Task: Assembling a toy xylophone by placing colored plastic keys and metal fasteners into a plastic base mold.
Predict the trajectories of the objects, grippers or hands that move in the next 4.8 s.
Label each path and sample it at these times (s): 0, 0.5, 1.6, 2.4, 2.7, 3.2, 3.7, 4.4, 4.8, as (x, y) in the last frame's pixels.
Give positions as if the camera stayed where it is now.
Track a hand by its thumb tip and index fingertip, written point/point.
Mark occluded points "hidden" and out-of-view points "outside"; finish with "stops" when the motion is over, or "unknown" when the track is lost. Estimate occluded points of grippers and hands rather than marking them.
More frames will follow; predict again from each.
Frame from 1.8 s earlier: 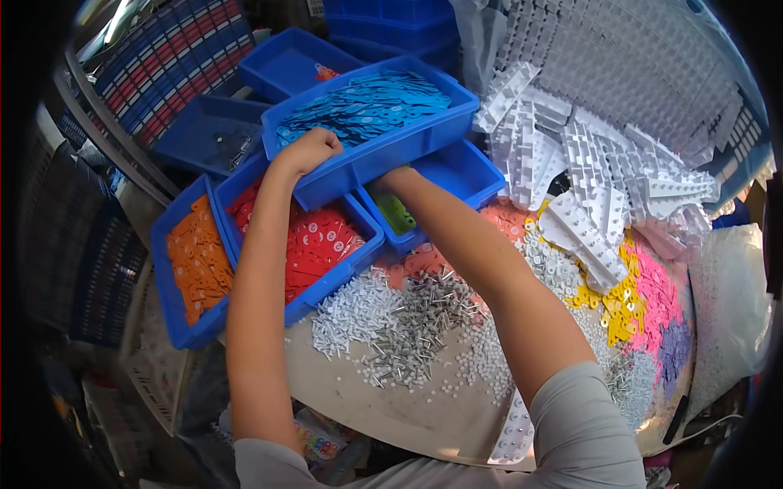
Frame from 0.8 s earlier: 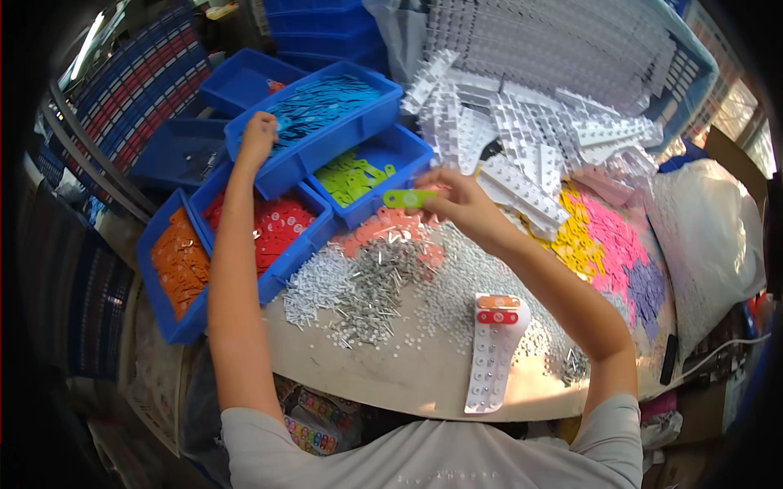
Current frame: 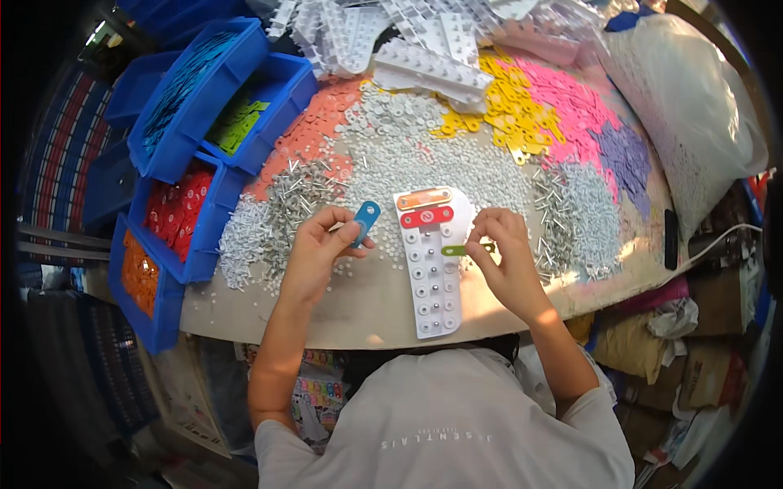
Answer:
green xylophone key: (467, 249) (427, 258) (433, 254) stops
blue xylophone key: (365, 222) (400, 235) (433, 234) stops
salmon xylophone key: hidden hidden hidden hidden hidden hidden hidden (305, 174) (393, 268)
yellow xylophone key: hidden hidden hidden hidden hidden hidden hidden (500, 240) (465, 271)
left hand: (357, 224)/(358, 221) (386, 238)/(385, 237) (420, 238)/(417, 229) (339, 173)/(326, 171) (344, 175)/(331, 175) (340, 181)/(327, 181) (343, 170)/(335, 170) (299, 179)/(302, 178) (386, 269)/(381, 266)
right hand: (469, 250)/(473, 244) (432, 257)/(438, 249) (431, 256)/(455, 209) (450, 236)/(444, 219) (432, 250)/(432, 223) (510, 157)/(519, 150) (526, 154)/(529, 151) (507, 249)/(502, 236) (478, 277)/(475, 264)

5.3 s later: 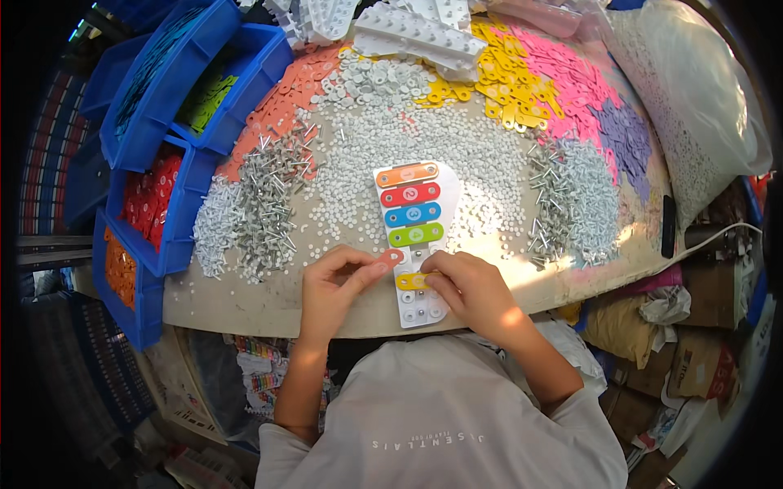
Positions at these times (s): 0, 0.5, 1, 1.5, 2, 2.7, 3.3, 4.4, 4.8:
white plastic xylophone base: (417, 244) (417, 244) (417, 244) (417, 244) (417, 244) (417, 244) (417, 244) (410, 226) (408, 224)
salmon xylophone key: (382, 262) (420, 255) (417, 244) stops
yellow xylophone key: (417, 281) (420, 276) (419, 265) stops
pink xylophone key: hidden hidden hidden hidden (560, 131) (429, 300) (417, 297) (417, 278) (417, 278)
left hand: (378, 268)/(378, 264) (415, 259)/(406, 252) (375, 275)/(355, 259) (360, 260)/(358, 257) (363, 269)/(361, 267) (417, 305)/(408, 301) (405, 294)/(385, 275) (406, 308)/(378, 257) (401, 307)/(374, 258)
right hand: (431, 281)/(430, 271) (432, 277)/(450, 264) (466, 242)/(476, 240) (584, 105)/(583, 92) (561, 148)/(556, 144) (447, 300)/(449, 293) (430, 289)/(445, 279) (626, 197)/(628, 192) (636, 202)/(640, 206)

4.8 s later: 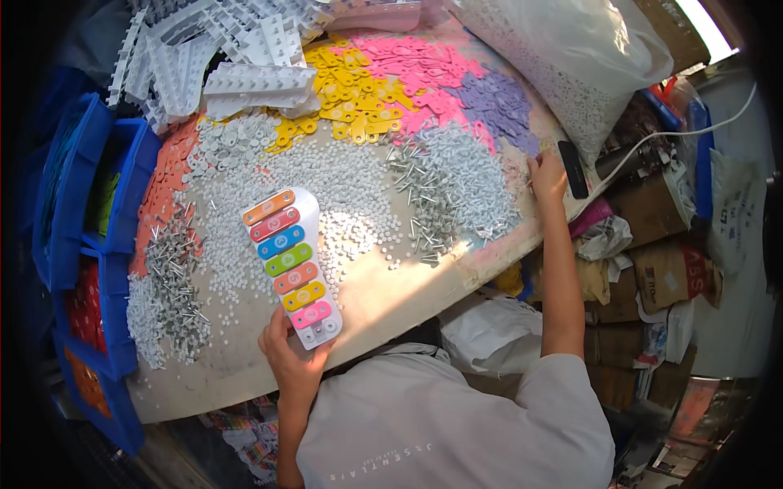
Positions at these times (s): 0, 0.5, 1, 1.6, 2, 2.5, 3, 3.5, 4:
purple xylophone key: hidden hidden hidden (403, 255) (319, 335) (325, 342) stops
left hand: (326, 343)/(278, 307) (329, 339)/(282, 306) (330, 338)/(283, 307) (297, 334)/(284, 320) (313, 331)/(288, 308) (324, 327)/(295, 302) (303, 340)/(282, 321) (161, 343)/(156, 337) (155, 344)/(151, 338)
right hand: (532, 158)/(538, 161) (530, 153)/(539, 155) (533, 148)/(536, 146) (424, 245)/(414, 241) (334, 325)/(332, 314) (353, 305)/(360, 302) (361, 296)/(364, 303) (366, 293)/(366, 297) (491, 224)/(494, 224)

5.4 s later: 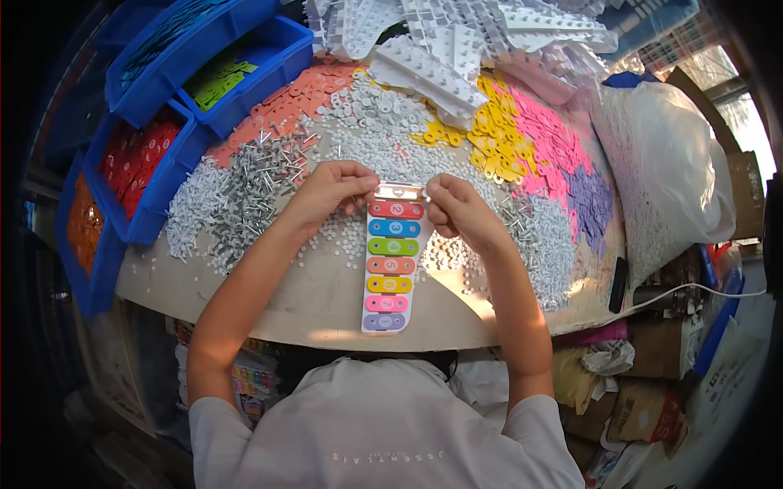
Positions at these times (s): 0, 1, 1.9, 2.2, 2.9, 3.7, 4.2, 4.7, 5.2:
white plastic xylophone base: (393, 256) (393, 256) (396, 271) (396, 271) (396, 271) (396, 271) (396, 271) (393, 272) (400, 270)
left hand: (374, 179)/(376, 185) (387, 186)/(371, 197) (374, 207)/(365, 202) (237, 221)/(237, 217) (229, 201)/(225, 197) (357, 221)/(361, 219) (373, 221)/(373, 217) (389, 220)/(369, 214) (389, 223)/(378, 214)
right hand: (430, 182)/(428, 198) (415, 190)/(428, 209) (469, 188)/(470, 184) (561, 222)/(558, 206) (563, 228)/(563, 220) (426, 223)/(433, 212) (423, 228)/(426, 214) (410, 225)/(422, 213) (418, 226)/(428, 220)

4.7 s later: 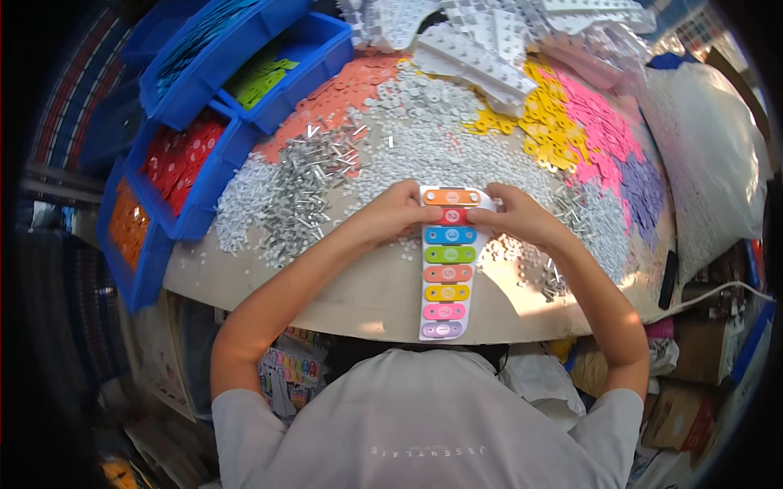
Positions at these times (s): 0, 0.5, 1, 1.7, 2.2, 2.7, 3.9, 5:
left hand: (445, 211)/(425, 205) (445, 214)/(433, 204) (279, 186)/(277, 182) (275, 182)/(275, 182) (423, 231)/(429, 228) (433, 229)/(427, 212) (444, 232)/(433, 209) (267, 193)/(265, 189)
right hand: (467, 216)/(478, 204) (474, 217)/(484, 210) (616, 242)/(622, 228) (630, 236)/(631, 233) (481, 230)/(478, 233) (474, 231)/(474, 237) (478, 230)/(493, 206) (612, 232)/(615, 223)

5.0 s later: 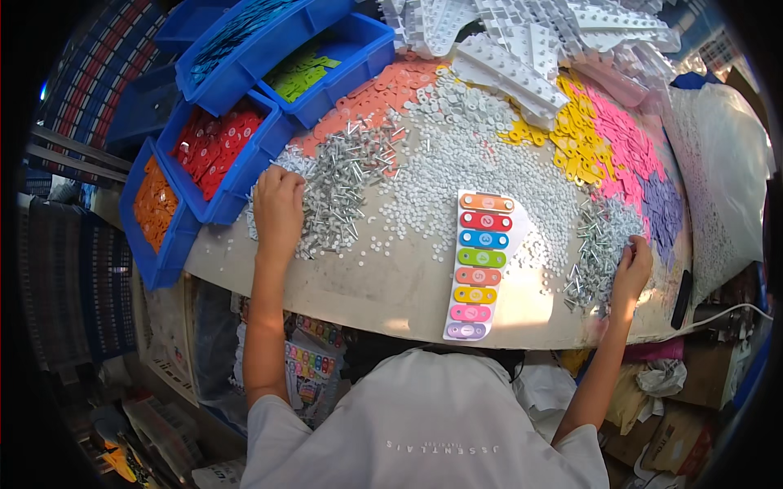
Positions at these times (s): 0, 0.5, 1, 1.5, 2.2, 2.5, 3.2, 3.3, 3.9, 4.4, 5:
left hand: (300, 186)/(298, 181) (401, 236)/(403, 231) (458, 253)/(462, 252) (462, 251)/(453, 232) (468, 257)/(462, 246) (464, 254)/(462, 240) (296, 201)/(298, 195) (288, 198)/(289, 192) (305, 190)/(304, 187) (325, 203)/(326, 199) (455, 279)/(458, 275)
right hand: (630, 247)/(633, 239) (560, 252)/(563, 247) (502, 264)/(507, 259) (501, 260)/(507, 256) (492, 260)/(504, 269) (492, 257)/(504, 269) (629, 259)/(633, 243) (626, 257)/(630, 243) (641, 260)/(643, 257) (533, 270)/(529, 275) (495, 280)/(501, 280)

